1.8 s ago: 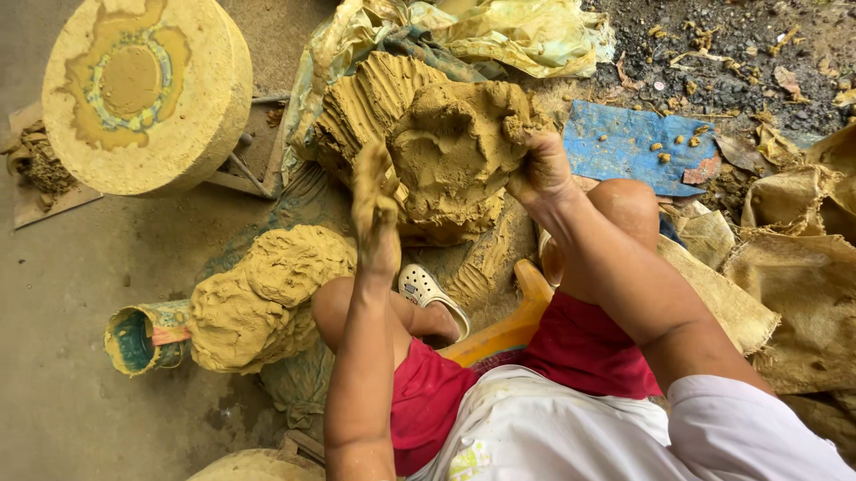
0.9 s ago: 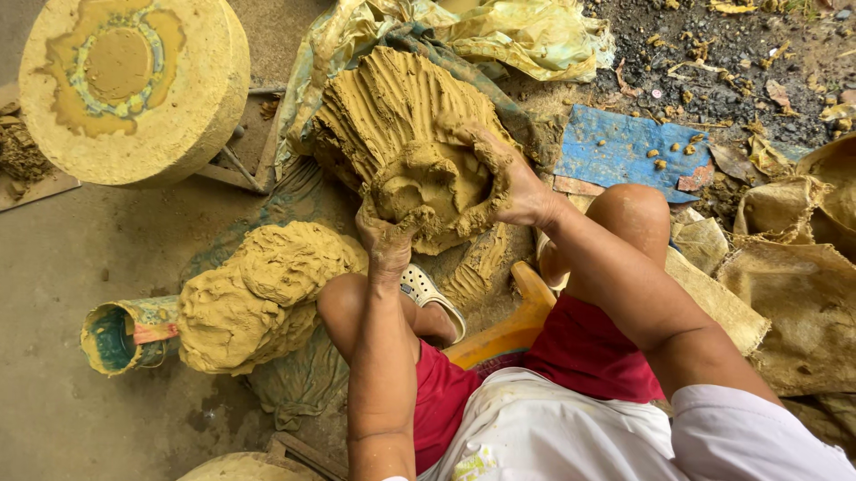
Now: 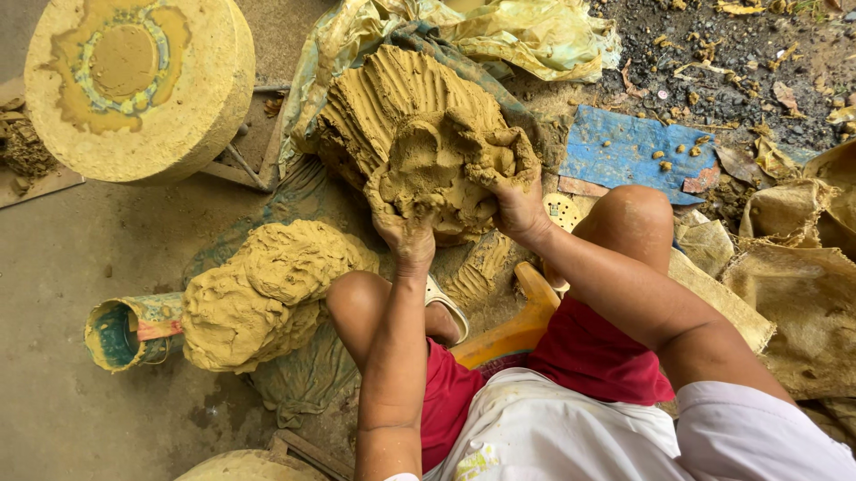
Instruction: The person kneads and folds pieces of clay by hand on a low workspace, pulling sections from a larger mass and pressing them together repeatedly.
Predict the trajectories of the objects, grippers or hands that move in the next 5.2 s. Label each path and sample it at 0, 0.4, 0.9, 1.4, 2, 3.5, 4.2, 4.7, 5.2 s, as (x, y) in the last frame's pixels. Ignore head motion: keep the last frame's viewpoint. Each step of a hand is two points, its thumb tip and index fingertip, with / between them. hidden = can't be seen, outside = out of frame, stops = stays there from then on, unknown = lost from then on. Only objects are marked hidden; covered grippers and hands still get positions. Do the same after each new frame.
first lump of ochre clay: (439, 174) (429, 198) (445, 197) (447, 182) (428, 182) (437, 167) (438, 190) (450, 184) (458, 161)
left hand: (435, 206)/(392, 170) (410, 218)/(379, 199) (415, 222)/(366, 168) (443, 203)/(410, 169) (409, 191)/(383, 174) (419, 188)/(396, 170) (437, 209)/(405, 188) (442, 204)/(419, 172) (421, 193)/(385, 151)
right hand: (479, 172)/(485, 144) (501, 153)/(501, 110) (465, 174)/(469, 159) (474, 180)/(506, 148) (483, 187)/(503, 112) (484, 175)/(485, 142) (459, 220)/(461, 128) (463, 173)/(478, 142) (501, 144)/(504, 127)

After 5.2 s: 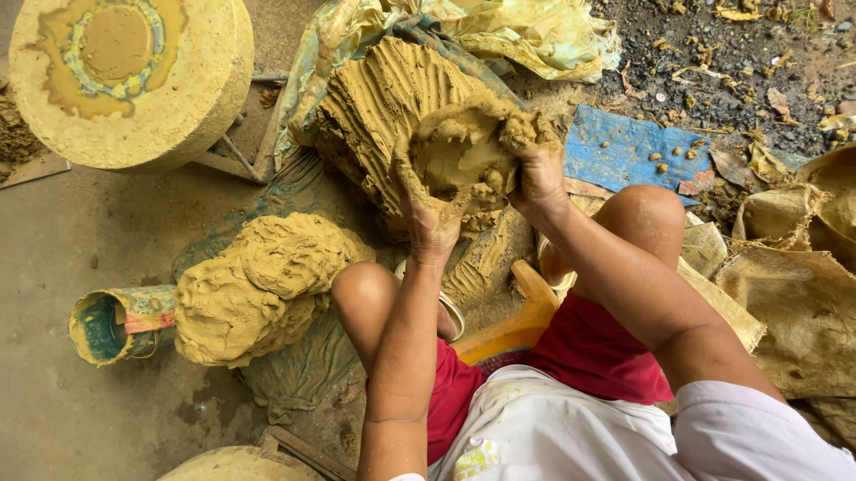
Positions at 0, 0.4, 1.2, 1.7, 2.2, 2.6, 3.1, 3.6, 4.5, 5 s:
first lump of ochre clay: (463, 158) (459, 165) (470, 188) (494, 161) (338, 215) (274, 265) (211, 313) (215, 297) stops
left hand: (422, 189)/(385, 145) (442, 189)/(410, 170) (461, 219)/(422, 168) (467, 183)/(430, 148) (331, 234)/(312, 212) (9, 457)/outside (298, 342)/(243, 307) (329, 176)/(280, 147) (330, 158)/(332, 142) (348, 179)/(348, 168)
right hand: (503, 141)/(507, 123) (502, 138)/(510, 116) (485, 204)/(489, 134) (496, 169)/(519, 75) (544, 114)/(548, 76) (567, 128)/(568, 107) (543, 133)/(570, 101) (536, 84)/(554, 62) (441, 72)/(434, 52) unknown

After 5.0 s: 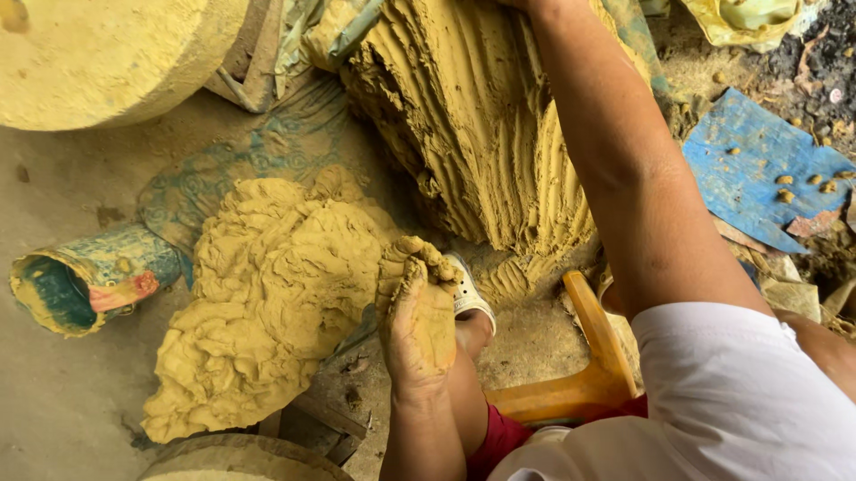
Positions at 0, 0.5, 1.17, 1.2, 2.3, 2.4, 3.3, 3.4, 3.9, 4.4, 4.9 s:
second lump of ochre clay: hidden hidden (589, 197) (597, 203) (567, 276) (568, 314) (587, 345) (585, 339) (565, 355) (604, 344) (581, 349)
left hand: (416, 285)/(415, 263) (416, 304)/(421, 276) (480, 305)/(432, 255) (486, 298)/(457, 246) (541, 268)/(483, 247) (534, 279)/(498, 254) (585, 417)/(565, 357) (587, 381)/(559, 360) (505, 338)/(509, 334) (558, 397)/(537, 301) (540, 338)/(515, 309)

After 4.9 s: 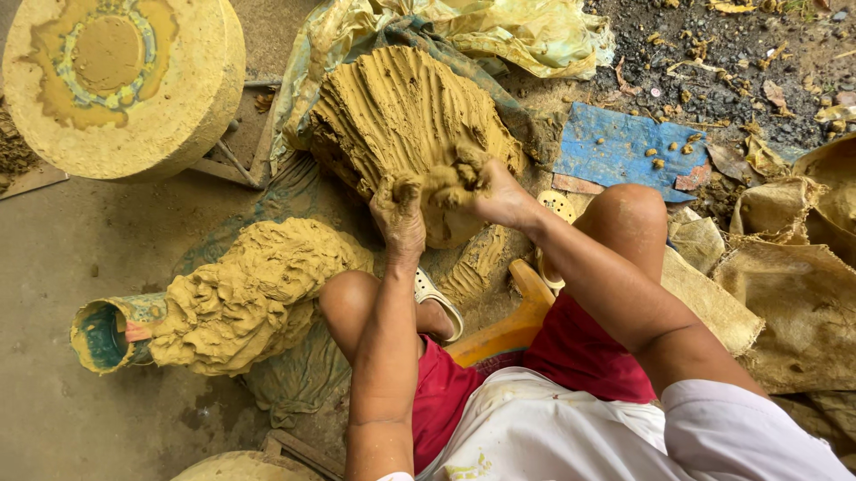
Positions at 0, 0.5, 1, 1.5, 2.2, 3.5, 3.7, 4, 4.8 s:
second lump of ochre clay: (444, 198) (423, 192) (449, 175) (442, 196) (412, 195) (396, 201) (407, 200) (419, 201) (405, 192)
left hand: (410, 191)/(399, 187) (365, 194)/(368, 179) (384, 202)/(366, 159) (415, 193)/(415, 187) (395, 191)/(387, 180) (355, 204)/(350, 173) (369, 202)/(364, 174) (386, 199)/(378, 179) (386, 197)/(379, 185)
right hand: (450, 198)/(454, 132) (430, 221)/(443, 152) (468, 151)/(486, 125) (463, 199)/(449, 159) (448, 225)/(426, 184) (514, 137)/(533, 117) (510, 123)/(518, 85) (451, 195)/(444, 167) (451, 193)/(439, 170)

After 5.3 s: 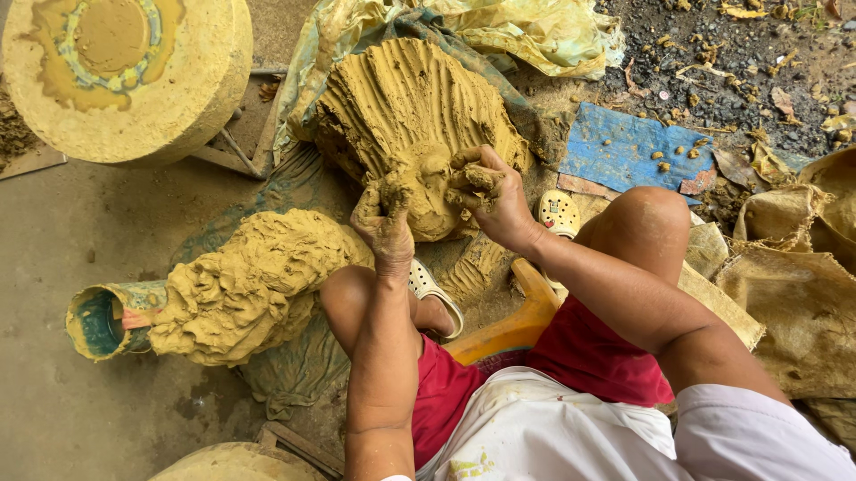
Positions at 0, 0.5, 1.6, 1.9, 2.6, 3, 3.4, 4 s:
second lump of ochre clay: (423, 191) (404, 188) (453, 178) (451, 193) (429, 189) (459, 184) (448, 197) (426, 198)
left hand: (404, 194)/(400, 186) (356, 192)/(357, 154) (368, 205)/(387, 158) (452, 220)/(449, 201) (387, 190)/(393, 160) (396, 215)/(395, 156) (438, 212)/(407, 189) (382, 200)/(395, 165)
right hand: (455, 197)/(450, 169) (492, 202)/(481, 199) (468, 176)/(487, 141) (471, 203)/(467, 167) (441, 212)/(451, 149) (480, 172)/(488, 142) (459, 216)/(451, 176) (433, 214)/(437, 153)

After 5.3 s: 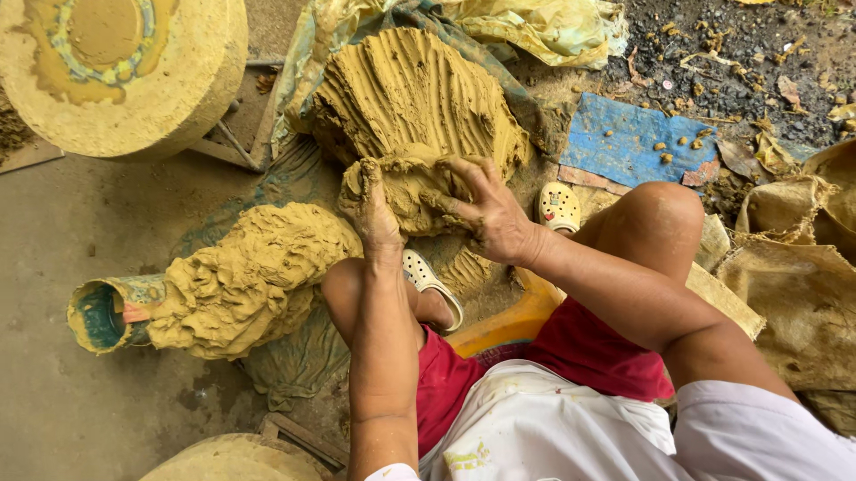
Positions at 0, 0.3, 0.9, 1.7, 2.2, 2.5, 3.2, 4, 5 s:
second lump of ochre clay: (408, 191) (403, 193) (403, 194) (400, 195) (397, 195) (361, 193) (376, 194) (393, 192) (453, 178)
left hand: (368, 181)/(372, 166) (366, 179)/(371, 165) (378, 173)/(355, 178) (382, 175)/(357, 163) (371, 175)/(360, 168) (328, 179)/(327, 176) (320, 182)/(340, 162) (334, 177)/(359, 157) (392, 206)/(391, 151)
right hand: (459, 229)/(431, 200) (465, 228)/(429, 203) (473, 220)/(446, 195) (466, 208)/(451, 186) (461, 209)/(460, 188) (492, 188)/(476, 175) (500, 153)/(485, 138) (518, 147)/(515, 82) (467, 174)/(486, 129)

